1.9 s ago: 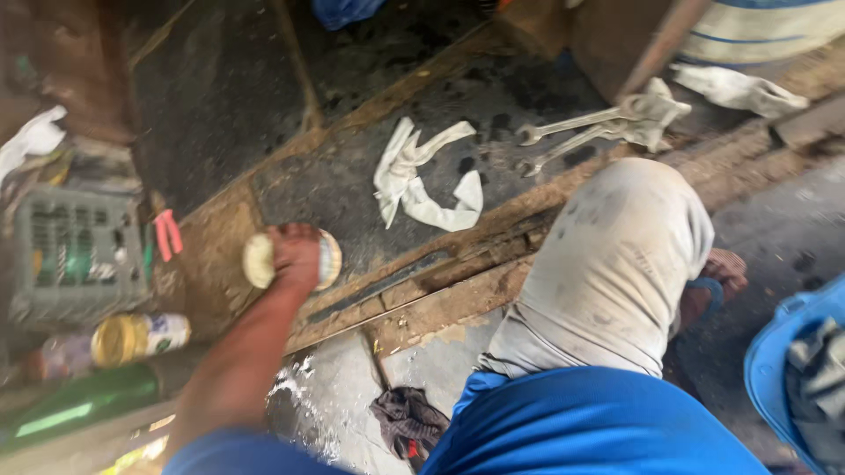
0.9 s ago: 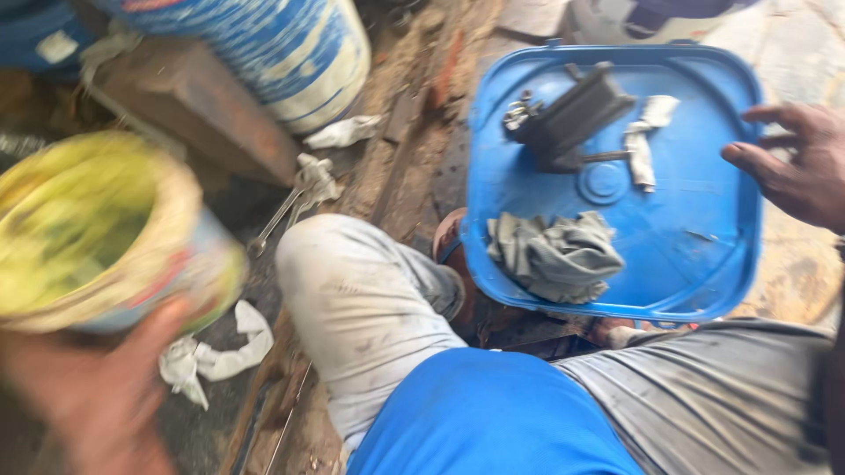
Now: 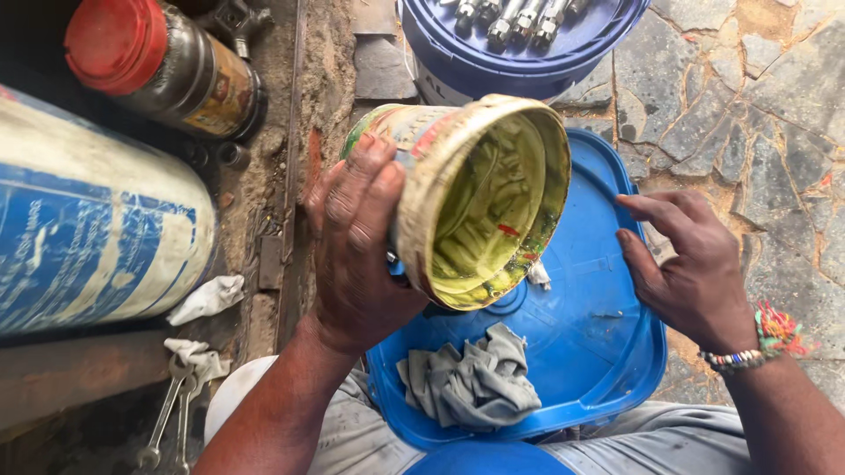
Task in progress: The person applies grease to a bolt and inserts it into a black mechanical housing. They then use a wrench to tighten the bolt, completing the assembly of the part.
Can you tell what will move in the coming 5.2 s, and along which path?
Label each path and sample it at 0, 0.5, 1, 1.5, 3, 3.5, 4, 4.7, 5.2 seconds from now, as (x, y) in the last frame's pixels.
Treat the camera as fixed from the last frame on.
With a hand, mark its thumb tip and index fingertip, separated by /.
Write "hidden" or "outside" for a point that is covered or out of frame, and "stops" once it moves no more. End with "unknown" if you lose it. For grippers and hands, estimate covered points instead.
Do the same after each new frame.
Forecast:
open tub of yellow-green grease: (462, 195) (458, 214) (472, 245) (503, 341) (436, 287) (403, 253) (407, 234) (398, 241) (396, 251)
left hand: (471, 238)/(395, 172) (468, 267)/(437, 207) (471, 321)/(420, 207) (455, 427)/(484, 267) (350, 302)/(336, 190) (298, 259)/(329, 189) (294, 257)/(276, 186) (252, 265)/(286, 185) (245, 265)/(293, 199)
right hand: (621, 235)/(624, 200) (612, 256)/(595, 219) (624, 266)/(607, 231) (651, 342)/(604, 276) (460, 379)/(403, 328) (445, 412)/(408, 369) (485, 417)/(482, 384) (482, 414)/(417, 365) (479, 408)/(439, 355)

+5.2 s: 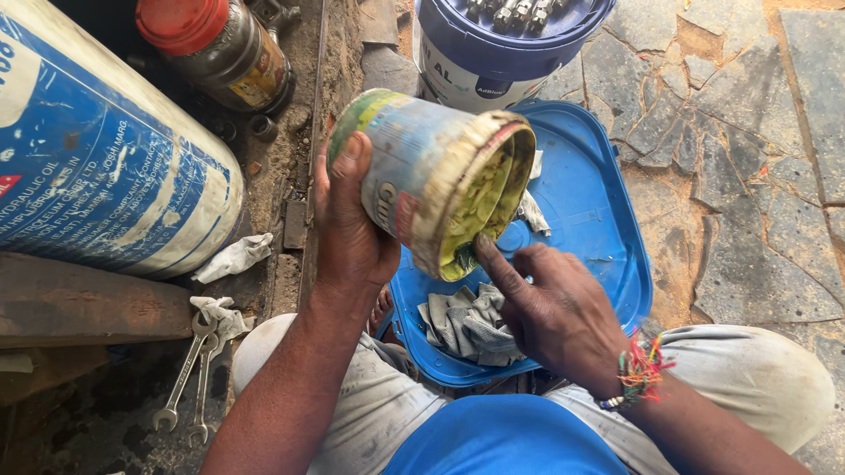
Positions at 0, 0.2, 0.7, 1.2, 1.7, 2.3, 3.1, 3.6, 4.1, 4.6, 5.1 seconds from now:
open tub of yellow-green grease: (433, 179) (426, 175) (532, 213) (768, 206) (612, 255) (641, 234) stops
steel bolt: hidden hidden hidden (494, 214) (494, 214) (494, 214) (468, 221) (458, 234) (449, 245) (441, 255) (439, 255)
black mechanical housing: (492, 171) (492, 171) (492, 171) (492, 171) (492, 171) (492, 171) (440, 188) (443, 186) (436, 183) stops
left hand: (348, 139)/(365, 116) (344, 141)/(363, 117) (465, 128)/(514, 131) (478, 233)/(476, 205) (392, 353)/(392, 316) (486, 276)/(485, 223) (451, 232)/(423, 144) (454, 232)/(420, 142) (448, 271)/(443, 246) (423, 286)/(448, 251) (422, 293)/(444, 268)
right hand: (509, 300)/(481, 239) (533, 296)/(520, 243) (663, 232)/(676, 156) (822, 245)/(844, 217) (633, 280)/(641, 284) (706, 229)/(723, 218) (483, 222)/(495, 171) (478, 244)/(489, 195) (520, 220)/(514, 192) (665, 272)/(660, 252) (629, 291)/(627, 272)

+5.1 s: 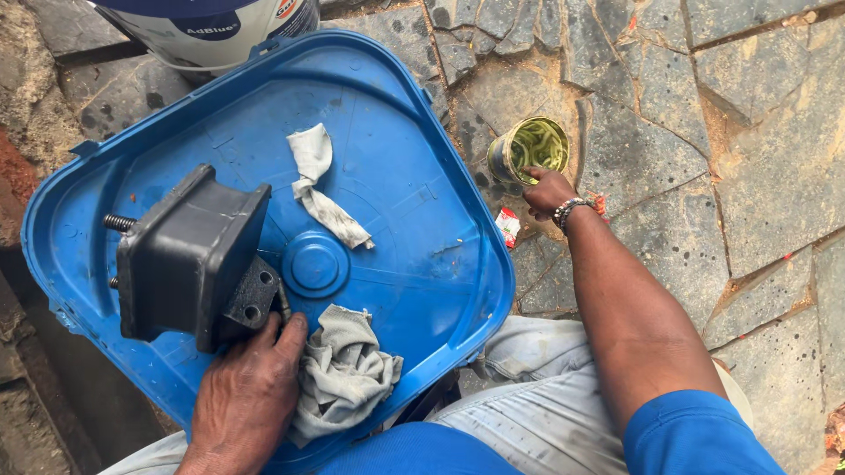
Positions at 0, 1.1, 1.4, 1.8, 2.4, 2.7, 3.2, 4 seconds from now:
steel bolt: (284, 301) (297, 324) (278, 328) (278, 354) (315, 362) (321, 356) (318, 347) (320, 337)
left hand: (281, 360)/(297, 314) (288, 363)/(274, 348) (260, 377)/(248, 359) (267, 395)/(255, 380) (294, 393)/(279, 387) (303, 389)/(293, 390) (286, 366)/(290, 346) (262, 346)/(287, 327)
right hand: (530, 194)/(523, 170) (505, 107)/(487, 86) (421, 267)/(358, 228) (403, 313)/(324, 306) (411, 330)/(361, 325) (424, 314)/(374, 298) (409, 339)/(336, 315) (403, 358)/(328, 392)

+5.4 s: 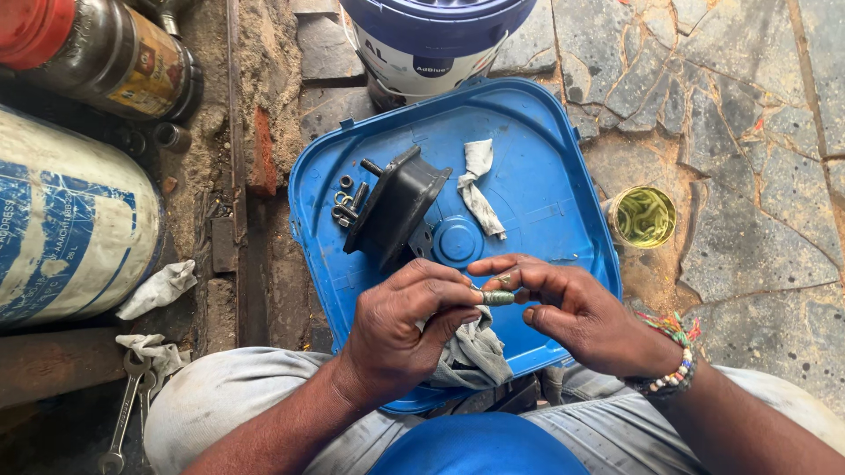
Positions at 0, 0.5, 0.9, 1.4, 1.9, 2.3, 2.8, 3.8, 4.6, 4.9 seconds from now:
steel bolt: (490, 297) (495, 286) (477, 263) (477, 258) (469, 261) (470, 240) (490, 208) (444, 226) (442, 229) (439, 232)
left hand: (477, 314)/(475, 300) (475, 329)/(480, 314) (466, 296)/(466, 288) (449, 265)/(449, 257) (435, 247)/(440, 246) (428, 241)/(436, 237) (465, 250)/(460, 249) (414, 255)/(387, 167) stops
right hand: (526, 322)/(485, 298) (537, 301)/(497, 278) (550, 297)/(514, 264) (528, 300)/(490, 273) (528, 290)/(491, 275) (505, 273)/(524, 186) (501, 244)/(527, 181) (466, 225)/(474, 181) (459, 230)/(463, 187) (456, 224)/(463, 189)

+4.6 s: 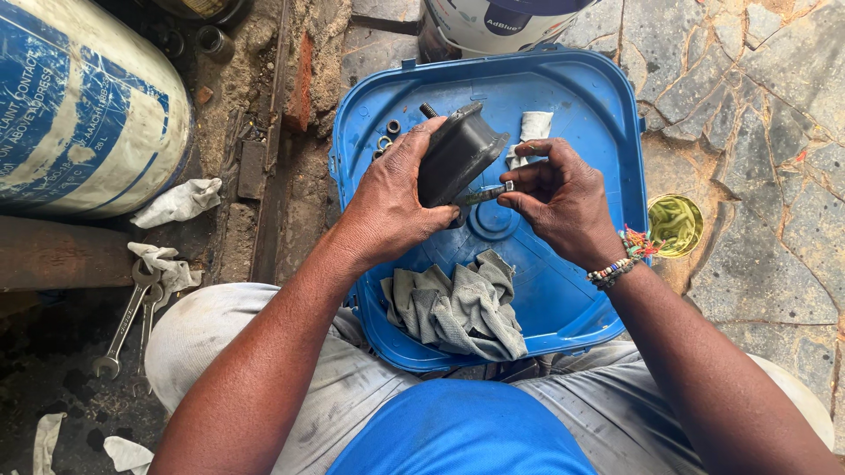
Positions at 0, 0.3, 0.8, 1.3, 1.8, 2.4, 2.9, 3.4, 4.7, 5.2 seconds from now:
right hand: (502, 198)/(516, 154) (501, 191)/(515, 156) (505, 195)/(512, 157) (506, 198)/(515, 157) (503, 180)/(510, 154) (504, 182)/(513, 151) (508, 191)/(520, 152) (508, 194)/(519, 153) (501, 185)/(518, 140) (512, 179)/(537, 126)

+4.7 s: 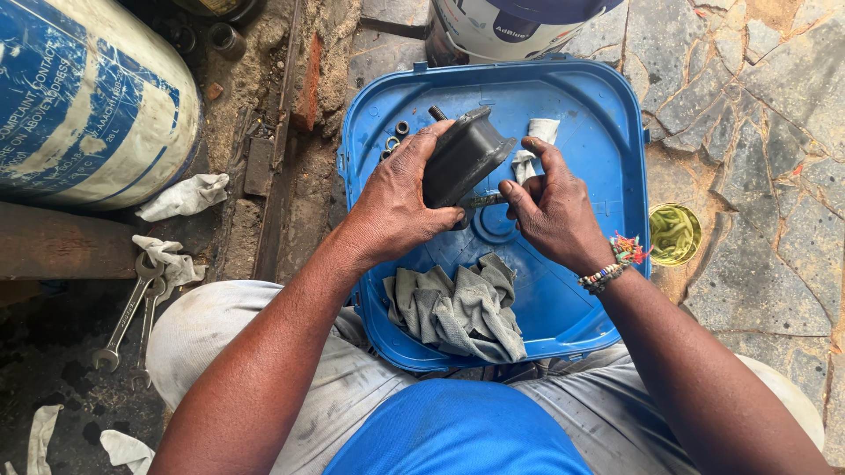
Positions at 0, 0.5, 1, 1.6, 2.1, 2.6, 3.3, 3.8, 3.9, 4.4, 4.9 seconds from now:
steel bolt: (486, 201) (483, 186) (502, 199) (483, 191) (464, 212) (466, 213) (495, 223) (485, 233) (484, 235) (491, 236) (484, 237)
black mechanical housing: (459, 161) (458, 162) (460, 163) (455, 158) (446, 159) (450, 157) (464, 185) (468, 182) (466, 182) (473, 183) (478, 173)
left hand: (461, 221)/(453, 119) (459, 223)/(452, 121) (459, 221)/(453, 120) (461, 204)/(442, 120) (456, 198)/(442, 134) (459, 192)/(443, 129) (445, 172)/(447, 145) (458, 166)/(433, 136) (454, 165)/(425, 128) (458, 184)/(453, 140) (504, 237)/(492, 209)
right hand: (506, 188)/(525, 145) (517, 183)/(543, 131) (512, 174)/(538, 134) (506, 188)/(525, 143) (494, 220)/(500, 177) (503, 216)/(525, 174) (504, 223)/(510, 176) (511, 230)/(514, 176) (510, 232)/(515, 179) (506, 226)/(522, 176) (488, 208)/(511, 175)

